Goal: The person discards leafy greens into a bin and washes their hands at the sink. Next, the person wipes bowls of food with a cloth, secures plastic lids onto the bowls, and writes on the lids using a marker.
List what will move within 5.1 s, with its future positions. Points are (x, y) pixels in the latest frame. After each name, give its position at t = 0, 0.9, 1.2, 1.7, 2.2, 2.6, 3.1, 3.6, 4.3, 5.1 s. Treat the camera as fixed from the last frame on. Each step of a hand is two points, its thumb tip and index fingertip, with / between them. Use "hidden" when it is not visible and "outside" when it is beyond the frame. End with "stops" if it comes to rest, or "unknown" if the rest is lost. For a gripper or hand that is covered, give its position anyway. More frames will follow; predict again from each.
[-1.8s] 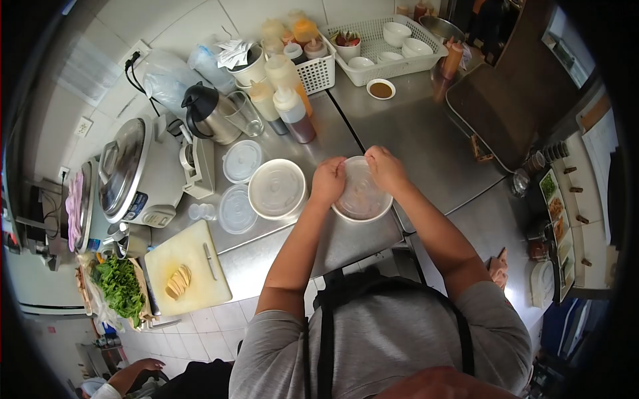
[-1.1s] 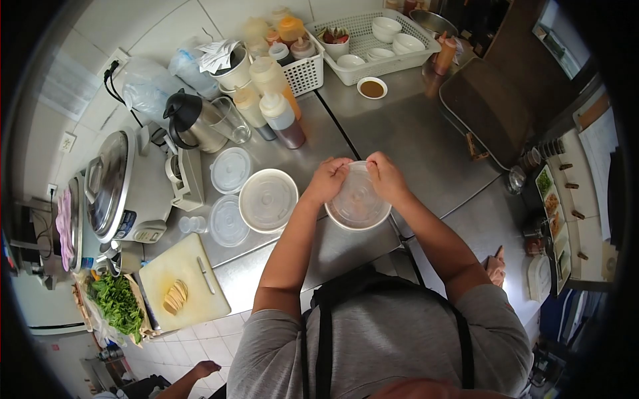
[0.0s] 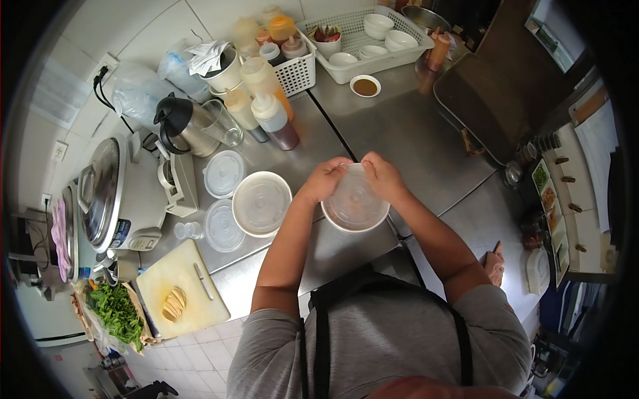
left hand: (345, 170)/(350, 169) (345, 172)/(347, 167) (343, 171)/(346, 168) (343, 169)/(347, 168) (343, 167)/(346, 168) (337, 171)/(339, 167) (336, 172)/(335, 171) (333, 177)/(337, 173) (340, 176)/(350, 166) (336, 173)/(338, 174)

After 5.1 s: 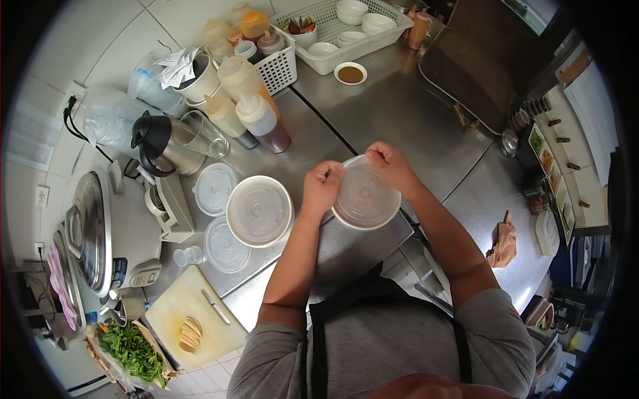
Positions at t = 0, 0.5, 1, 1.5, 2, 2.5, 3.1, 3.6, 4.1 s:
white paper food bowl with clear plastic lid: (365, 194) (366, 188) (371, 186) (382, 204) (351, 239) (343, 257) (342, 290) (342, 280) (335, 280)
left hand: (340, 169)/(341, 169) (336, 165)/(335, 162) (342, 156)/(339, 154) (335, 187)/(334, 191) (314, 221)/(314, 212) (315, 232)/(316, 225) (327, 256)/(331, 244) (335, 250)/(344, 240) (329, 250)/(331, 244)
right hand: (368, 154)/(367, 155) (371, 153)/(371, 155) (374, 149)/(373, 150) (379, 158)/(381, 139) (358, 191)/(355, 185) (357, 208)/(355, 205) (361, 248)/(358, 243) (360, 245)/(359, 243) (342, 245)/(341, 239)

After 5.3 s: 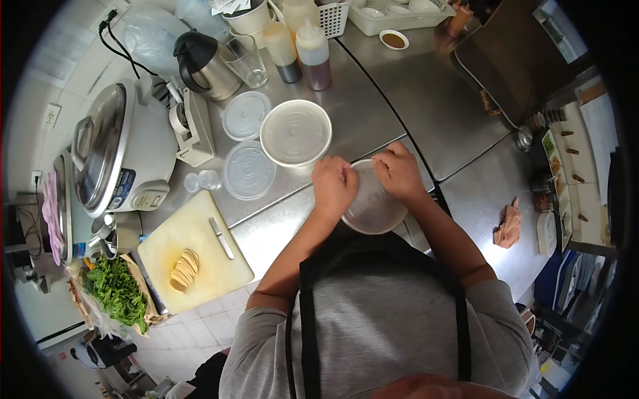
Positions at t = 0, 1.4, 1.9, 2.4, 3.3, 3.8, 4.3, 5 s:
white paper food bowl with clear plastic lid: (373, 199) (385, 179) (385, 179) (369, 177) (376, 182) (367, 186) stops
left hand: (348, 170)/(347, 169) (414, 222)/(412, 211) (434, 243)/(434, 221) (346, 182)/(324, 169) (355, 177)/(358, 159) (347, 175)/(346, 165) (351, 175)/(356, 162) (353, 169)/(360, 157)
right hand: (377, 161)/(377, 160) (462, 151)/(463, 139) (432, 163)/(431, 140) (349, 178)/(330, 158) (373, 148)/(374, 144) (375, 157)/(375, 156) (371, 155)/(367, 153) (373, 158)/(376, 156)

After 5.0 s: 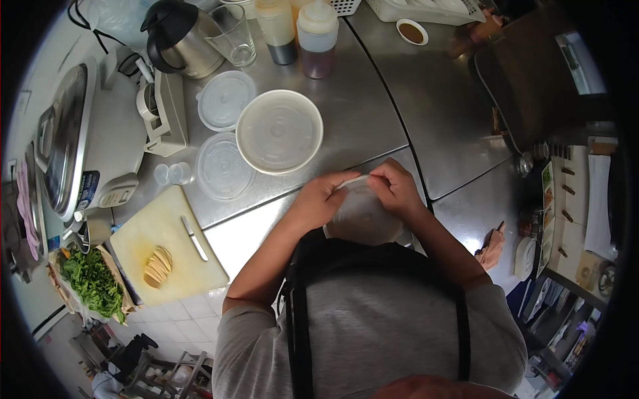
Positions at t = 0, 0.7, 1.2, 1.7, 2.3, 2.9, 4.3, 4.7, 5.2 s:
white paper food bowl with clear plastic lid: (364, 212) (362, 211) (366, 209) (372, 190) (380, 191) (385, 188) stops
strip of clear tape: hidden hidden hidden hidden hidden hidden (245, 225) (383, 208) (386, 195)
left hand: (347, 191)/(357, 176) (343, 184)/(344, 178) (344, 182)/(344, 180) (345, 175)/(343, 174) (270, 200)/(285, 187) (157, 153)/(143, 150) (186, 139)/(181, 143) (373, 145)/(366, 142) (374, 159)/(370, 161)
right hand: (372, 180)/(374, 176) (372, 177)/(377, 180) (417, 165)/(414, 156) (420, 177)/(437, 145) (399, 162)/(410, 133) (150, 133)/(170, 132) (284, 277)/(291, 267) (400, 252)/(402, 249) (406, 221)/(410, 218)

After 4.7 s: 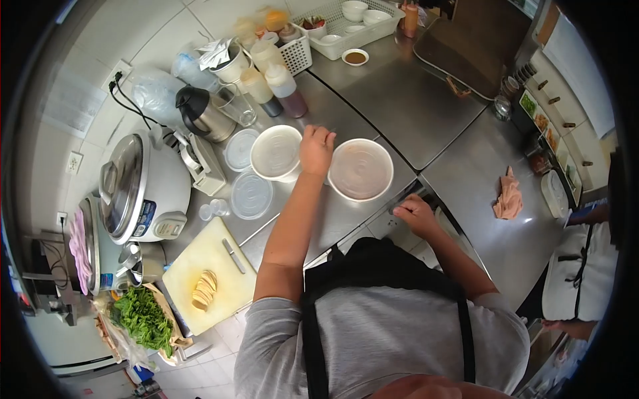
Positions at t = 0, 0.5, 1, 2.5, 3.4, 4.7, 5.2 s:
strip of clear tape: hidden hidden hidden (177, 196) (231, 217) (287, 160) (283, 158)
left hand: (334, 135)/(328, 135) (347, 150)/(346, 153) (325, 157)/(338, 152) (188, 208)/(197, 205) (205, 195)/(204, 198) (255, 143)/(255, 145) (253, 164)/(271, 158)
right hand: (396, 212)/(400, 212) (395, 189)/(401, 188) (409, 207)/(405, 186) (181, 205)/(190, 206) (252, 224)/(259, 222) (317, 174)/(323, 163) (301, 161)/(314, 147)

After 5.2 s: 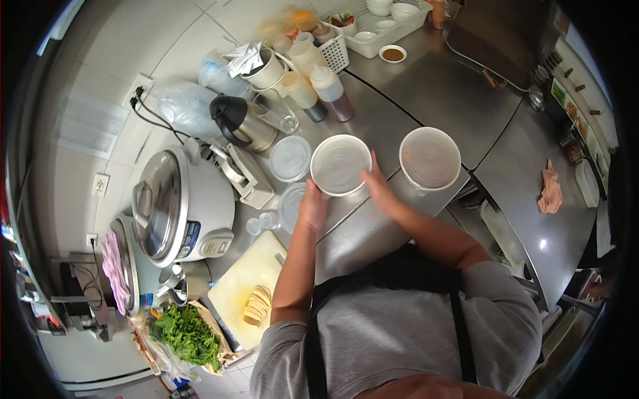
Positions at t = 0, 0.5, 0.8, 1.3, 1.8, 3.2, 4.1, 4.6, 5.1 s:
strip of clear tape: hidden hidden hidden (269, 237) (275, 226) (338, 172) hidden hidden hidden
strip of clear tape: hidden hidden hidden hidden hidden hidden (234, 208) (277, 239) (348, 207)
left hand: (310, 176)/(326, 167) (305, 234)/(315, 224) (257, 249)/(265, 240) (251, 196)/(250, 201) (251, 202)/(247, 205) (301, 188)/(311, 175) (234, 229)/(241, 225) (257, 198)/(253, 202) (293, 163)/(291, 163)
right hand: (361, 169)/(370, 153) (279, 154)/(283, 152) (242, 185)/(254, 183) (283, 268)/(292, 264) (297, 237)/(305, 233) (352, 133)/(347, 151) (239, 220)/(254, 223) (293, 265)/(303, 260) (394, 229)/(405, 227)

